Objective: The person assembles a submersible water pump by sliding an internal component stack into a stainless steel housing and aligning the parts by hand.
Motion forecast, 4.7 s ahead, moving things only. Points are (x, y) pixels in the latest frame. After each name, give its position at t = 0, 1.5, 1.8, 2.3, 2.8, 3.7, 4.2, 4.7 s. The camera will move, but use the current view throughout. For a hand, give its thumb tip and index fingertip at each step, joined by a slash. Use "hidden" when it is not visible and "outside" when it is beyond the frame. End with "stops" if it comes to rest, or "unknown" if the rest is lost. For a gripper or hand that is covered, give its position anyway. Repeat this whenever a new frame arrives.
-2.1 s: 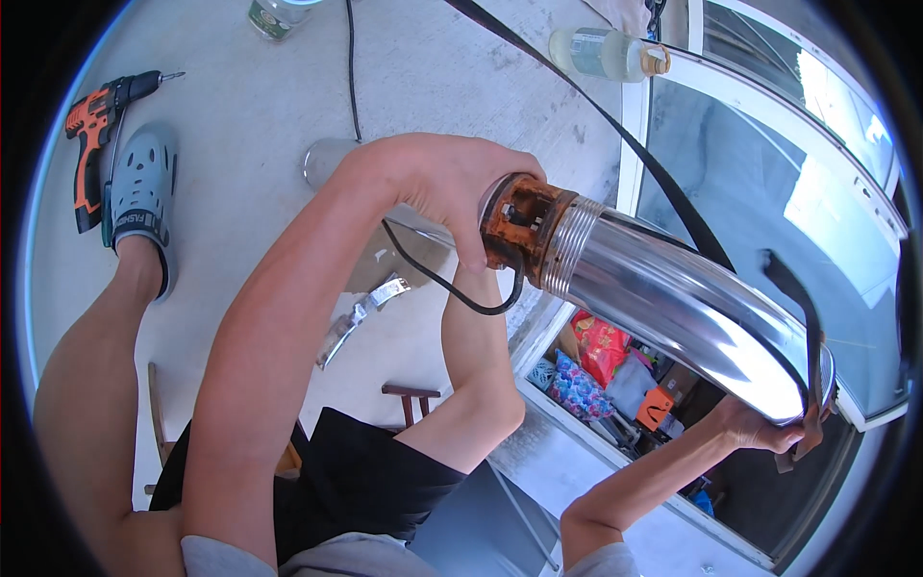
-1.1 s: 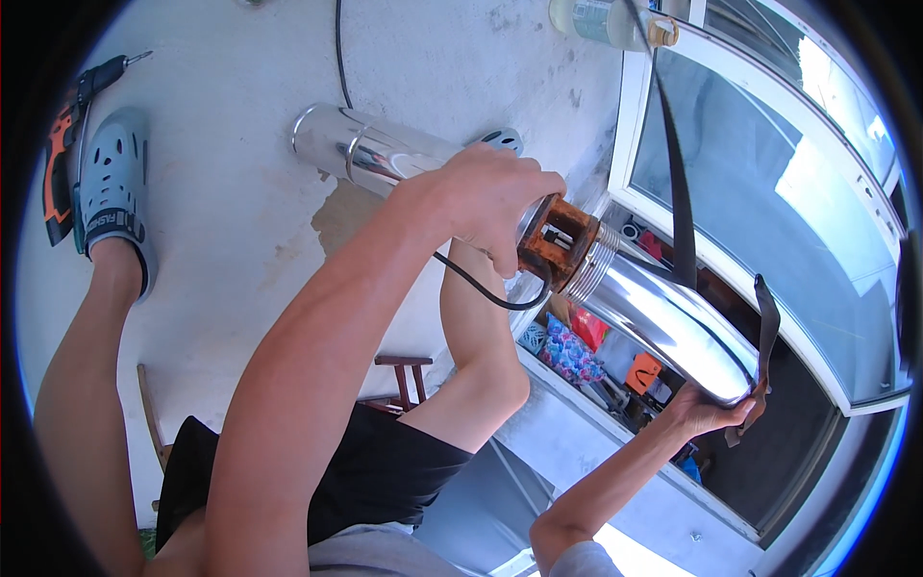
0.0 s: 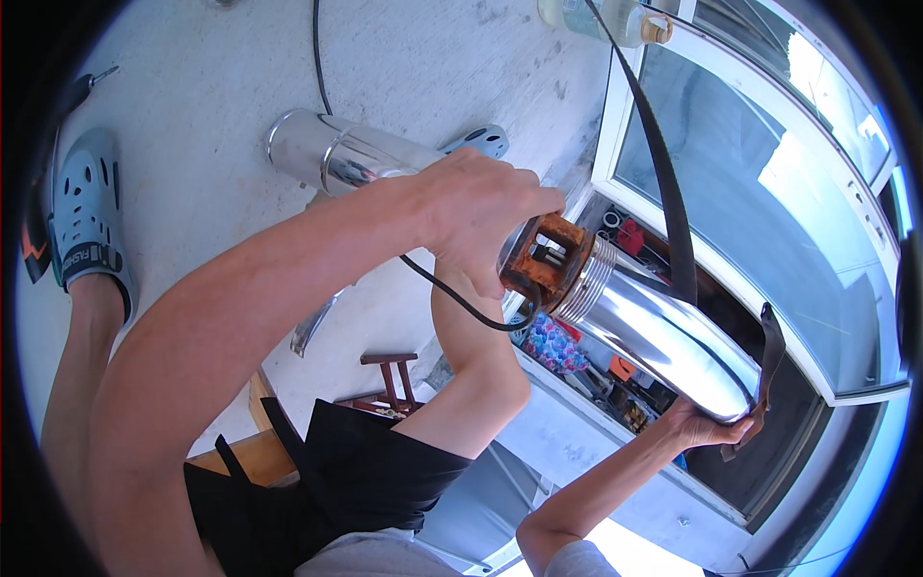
stainless steel submersible pump with strap and cable: (548, 265) (560, 233) (564, 219) (563, 226) (561, 238) (506, 304) (529, 349) (615, 438)
left hand: (492, 289)/(534, 214) (501, 266)/(549, 198) (506, 254)/(548, 181) (513, 260)/(554, 171) (513, 257)/(559, 184) (473, 335)/(515, 252) (444, 309)/(492, 217) (434, 350)/(500, 277)
right hand: (750, 426)/(759, 379) (775, 356)/(768, 333) (786, 343)/(779, 318) (798, 366)/(800, 328) (780, 381)/(789, 336) (724, 517)/(775, 455) (712, 505)/(770, 432) (714, 484)/(778, 432)

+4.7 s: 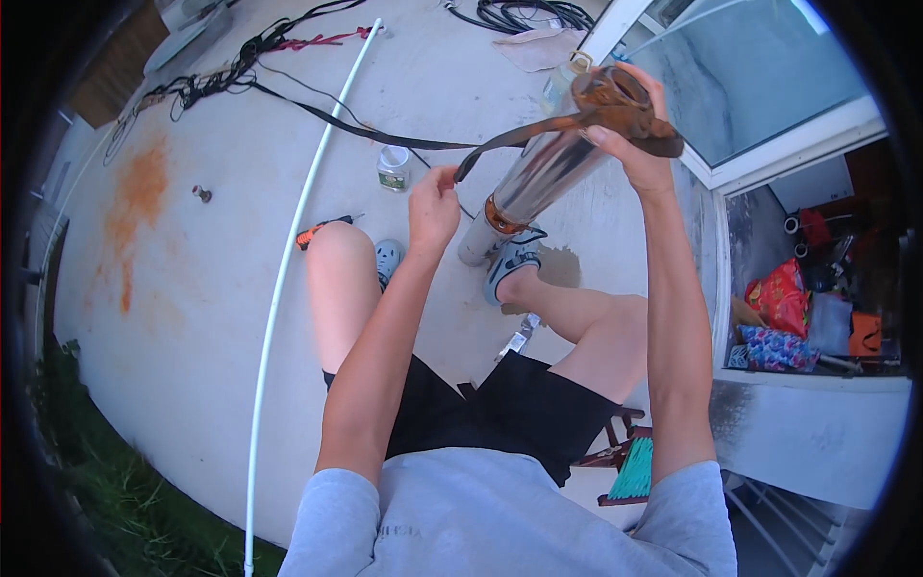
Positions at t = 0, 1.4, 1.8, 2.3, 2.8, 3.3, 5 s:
stainless steel submersible pump with strap and cable: (531, 185) (551, 164) (564, 150) (545, 166) (513, 190) (513, 197) (530, 187)
left hand: (448, 195)/(457, 175) (525, 63)/(551, 60) (584, 196)/(543, 122) (528, 183)/(501, 135) (508, 245)/(517, 192) (521, 242)/(513, 188) (518, 240)/(510, 189)
right hand: (590, 130)/(618, 68) (574, 111)/(648, 83) (637, 105)/(602, 64) (653, 102)/(641, 75) (619, 102)/(602, 60) (644, 92)/(628, 64) (628, 90)/(631, 76)

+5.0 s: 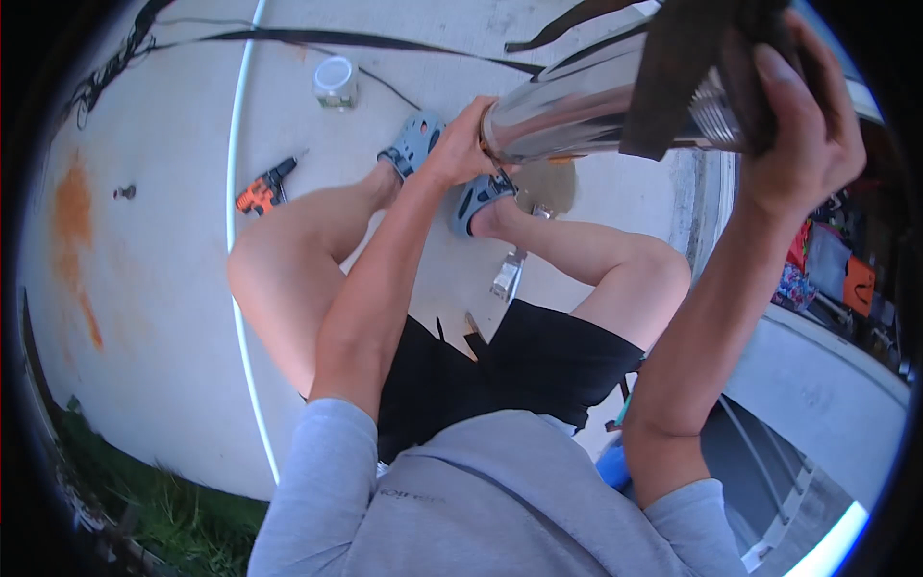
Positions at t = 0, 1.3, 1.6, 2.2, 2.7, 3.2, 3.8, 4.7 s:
stainless steel submersible pump with strap and cable: (541, 121) (436, 95) (361, 96) (395, 151) (413, 149) (404, 152) (537, 135) (599, 178)
left hand: (510, 169)/(495, 101) (397, 48)/outside (247, 73)/(252, 13) (263, 265)/(265, 54) (286, 225)/(284, 61) (199, 124)/(266, 77) (468, 218)/(491, 12) (579, 202)/(577, 65)
right hand: (766, 50)/(763, 23) outside (623, 106)/(606, 87) (658, 150)/(646, 128) (636, 164)/(647, 132) (606, 178)/(637, 128) (644, 146)/(637, 124) (783, 139)/(783, 62)

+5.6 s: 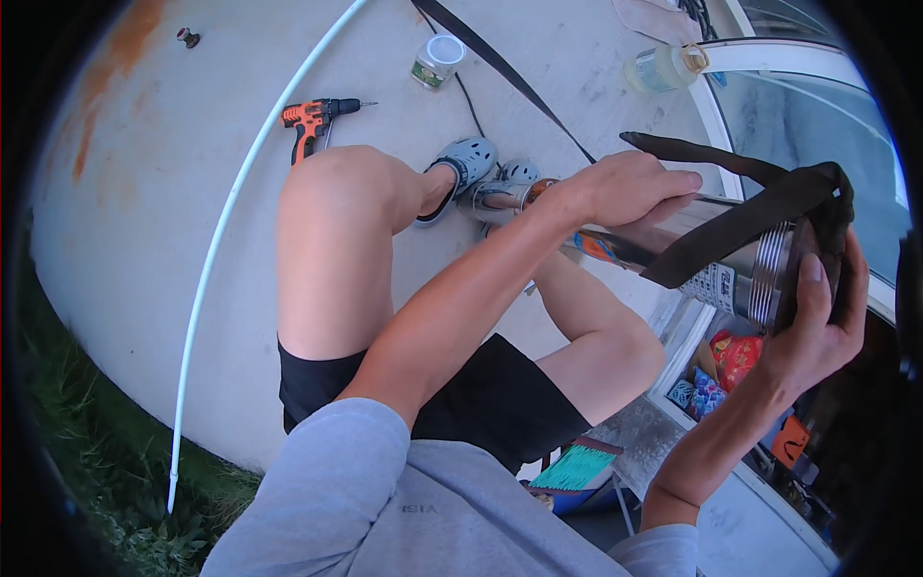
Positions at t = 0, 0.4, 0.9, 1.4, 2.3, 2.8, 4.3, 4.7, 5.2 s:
stainless steel submersible pump with strap and cable: (613, 235) (581, 218) (580, 211) (561, 229) (564, 213) (569, 224) (612, 246) (625, 250) (633, 253)
left hand: (686, 199)/(675, 209) (526, 132)/(552, 137) (528, 158)/(540, 174) (533, 180)/(543, 191) (549, 189)/(559, 202) (551, 186)/(559, 199) (581, 191)/(578, 212) (593, 195)/(585, 215) (604, 205)/(589, 212)
right hand: (813, 254)/(839, 220) (827, 274)/(848, 231) (829, 310)/(853, 285) unknown

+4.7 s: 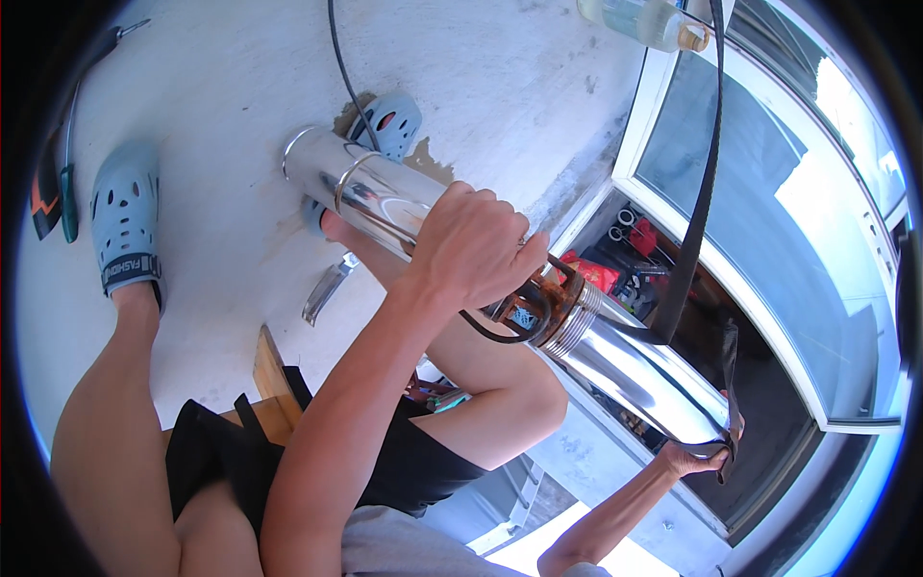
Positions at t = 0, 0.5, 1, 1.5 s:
left hand: (530, 233)/(503, 247) (544, 258)/(511, 246) (541, 257)/(510, 246) (537, 256)/(511, 242)

